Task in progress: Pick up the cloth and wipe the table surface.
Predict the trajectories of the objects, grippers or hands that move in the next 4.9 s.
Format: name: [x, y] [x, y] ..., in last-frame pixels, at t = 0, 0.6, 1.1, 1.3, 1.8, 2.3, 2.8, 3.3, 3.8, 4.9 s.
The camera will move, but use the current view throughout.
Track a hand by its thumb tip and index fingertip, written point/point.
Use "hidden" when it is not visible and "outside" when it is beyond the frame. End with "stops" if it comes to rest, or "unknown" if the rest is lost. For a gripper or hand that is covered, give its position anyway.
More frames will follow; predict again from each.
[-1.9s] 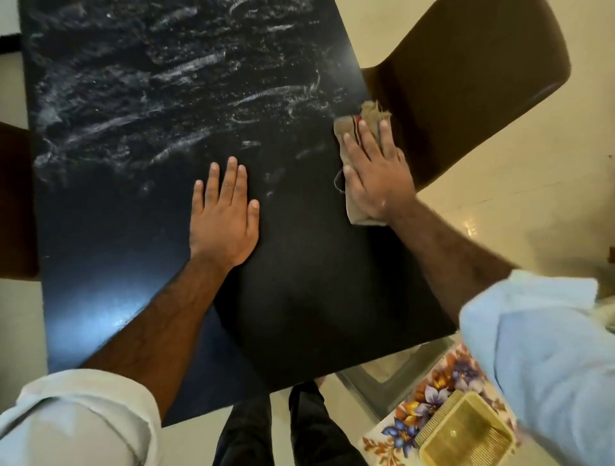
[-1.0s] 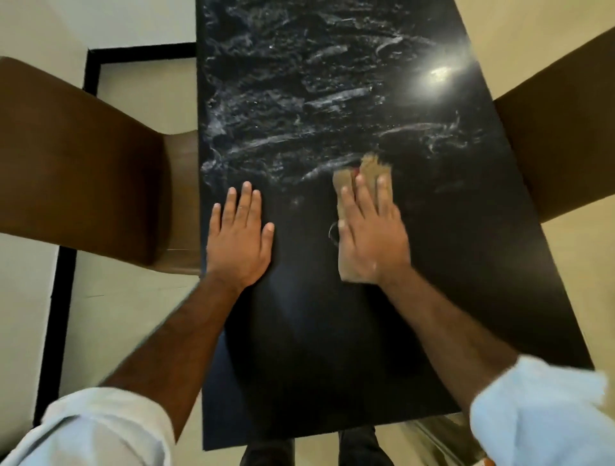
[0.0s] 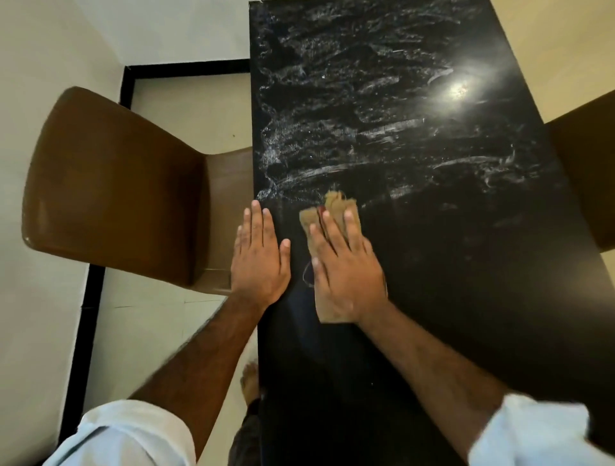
tan cloth with red stripe: [335, 258] [301, 224] [279, 154] [295, 239] [269, 102] [294, 104] [354, 191] [372, 220] [411, 195] [540, 183]
left hand: [283, 237]/[260, 209] [305, 220]/[290, 181] [302, 152]/[289, 126] [321, 251]/[318, 212] [291, 101]/[283, 80] [317, 104]/[310, 79] [364, 209]/[386, 177] [380, 240]/[404, 209] [424, 213]/[444, 184] [564, 192]/[585, 168]
right hand: [317, 259]/[318, 221] [341, 208]/[341, 183] [371, 241]/[384, 225] [375, 243]/[385, 225] [375, 248]/[385, 226] [374, 245]/[388, 225] [410, 249]/[425, 244] [415, 251]/[431, 246] [441, 246]/[479, 237] [454, 257]/[493, 249]

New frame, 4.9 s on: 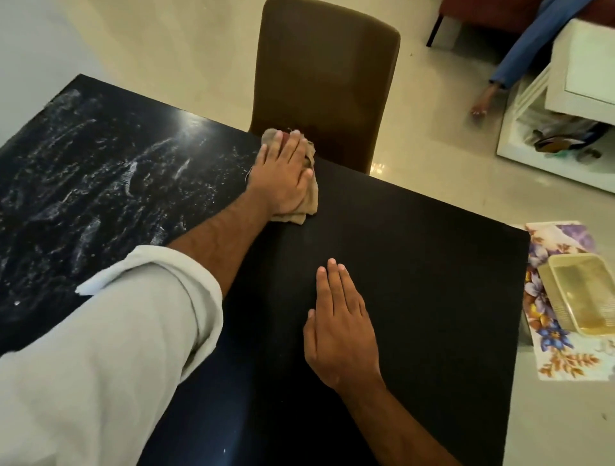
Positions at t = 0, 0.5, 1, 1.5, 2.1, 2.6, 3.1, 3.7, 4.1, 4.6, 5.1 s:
tan cloth with red stripe: [291, 176] [289, 375] [176, 400] outside [209, 465] outside outside outside outside outside outside
left hand: [309, 169]/[299, 139] [316, 389]/[305, 333] [203, 405]/[187, 351] outside outside/[227, 397] outside outside outside outside outside outside
right hand: [311, 309]/[324, 267] [353, 295]/[375, 261] [357, 295]/[362, 267] [355, 306]/[352, 287] outside outside outside outside outside outside outside

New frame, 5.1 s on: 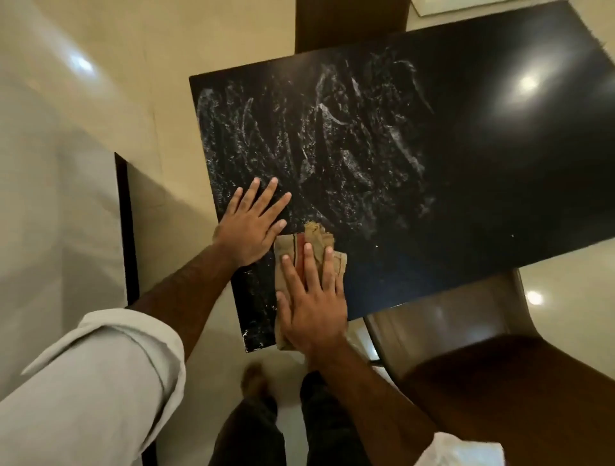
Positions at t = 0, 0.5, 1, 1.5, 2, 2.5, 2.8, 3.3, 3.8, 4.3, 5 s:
tan cloth with red stripe: [309, 281] [290, 288] [309, 281] [344, 269] [308, 304] [260, 247] [406, 228] [315, 258] [441, 187] [354, 210] [296, 213]
left hand: [282, 218]/[286, 189] [279, 218]/[283, 189] [279, 219]/[285, 192] [267, 199]/[280, 189] [265, 196]/[276, 186] [278, 170]/[294, 157] [278, 166]/[296, 146] [280, 166]/[298, 147] [281, 166]/[299, 148] [301, 144]/[319, 123] [291, 130]/[313, 113]
right hand: [280, 291]/[291, 253] [262, 289]/[294, 262] [283, 274]/[320, 255] [329, 256]/[368, 250] [284, 292]/[327, 277] [220, 250]/[261, 227] [393, 213]/[431, 216] [296, 248]/[344, 240] [425, 175]/[459, 170] [335, 198]/[376, 187] [282, 201]/[325, 196]

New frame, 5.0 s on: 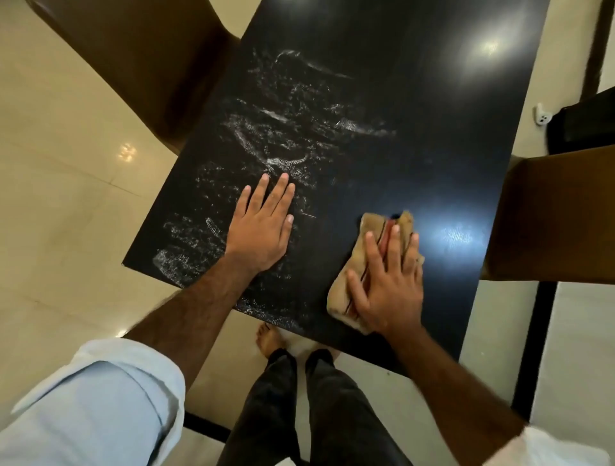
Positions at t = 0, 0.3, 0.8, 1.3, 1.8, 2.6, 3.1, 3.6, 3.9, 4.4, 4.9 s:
tan cloth with red stripe: [373, 271] [329, 265] [317, 290] [252, 245] [159, 220] [186, 184] [261, 231] [261, 134] [294, 204] [272, 106] [325, 181]
left hand: [290, 213]/[287, 179] [289, 214]/[290, 184] [357, 304]/[346, 261] [289, 238]/[274, 201] [179, 211]/[166, 178] [207, 176]/[188, 143] [292, 233]/[283, 192] [287, 126]/[271, 94] [323, 210]/[320, 170] [301, 101]/[286, 69] [268, 126]/[260, 100]
right hand: [351, 273]/[374, 233] [307, 267]/[329, 226] [393, 253]/[400, 228] [365, 251]/[371, 226] [354, 240]/[364, 214] [352, 239]/[362, 214] [360, 240]/[372, 218] [358, 242]/[369, 223] [360, 243]/[369, 222] [360, 242]/[368, 223] [307, 151]/[338, 131]

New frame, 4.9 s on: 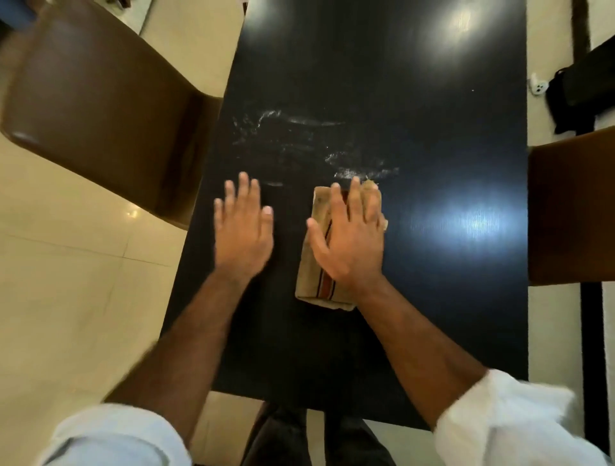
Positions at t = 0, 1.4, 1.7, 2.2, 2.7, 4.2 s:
tan cloth with red stripe: [336, 245] [342, 187] [324, 148] [331, 166] [243, 139] [307, 239]
left hand: [265, 204]/[252, 177] [246, 205]/[233, 176] [247, 206]/[234, 176] [247, 207]/[233, 178] [223, 200]/[198, 175] [211, 209]/[201, 184]
right hand: [312, 221]/[339, 188] [339, 172]/[346, 134] [344, 143]/[340, 112] [288, 165]/[332, 135] [226, 151]/[228, 116] [285, 257]/[301, 217]

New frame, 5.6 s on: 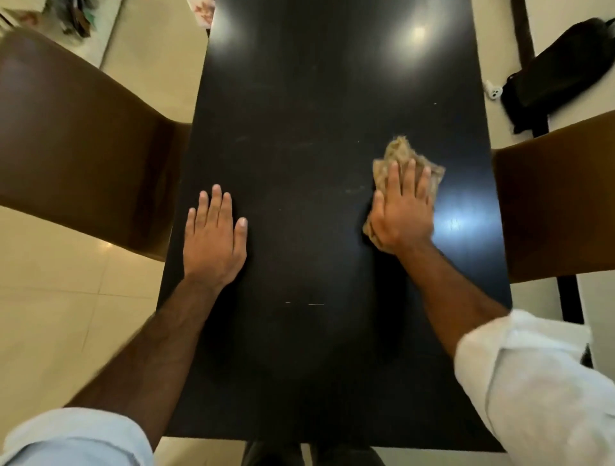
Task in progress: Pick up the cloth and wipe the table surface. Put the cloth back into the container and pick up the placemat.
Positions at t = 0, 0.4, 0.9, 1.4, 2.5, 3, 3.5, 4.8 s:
tan cloth with red stripe: [404, 190] [310, 193] [237, 181] [374, 272] [456, 397] [556, 386] outside outside
left hand: [242, 215]/[223, 191] [246, 190]/[229, 166] [190, 183]/[185, 159] [296, 267]/[284, 233] [366, 336]/[338, 285] [388, 338]/[363, 293] outside outside
right hand: [378, 195]/[396, 168] [291, 204]/[302, 168] [215, 193]/[227, 158] [350, 279]/[375, 246] [433, 409]/[451, 368] [601, 384]/[575, 370] outside outside

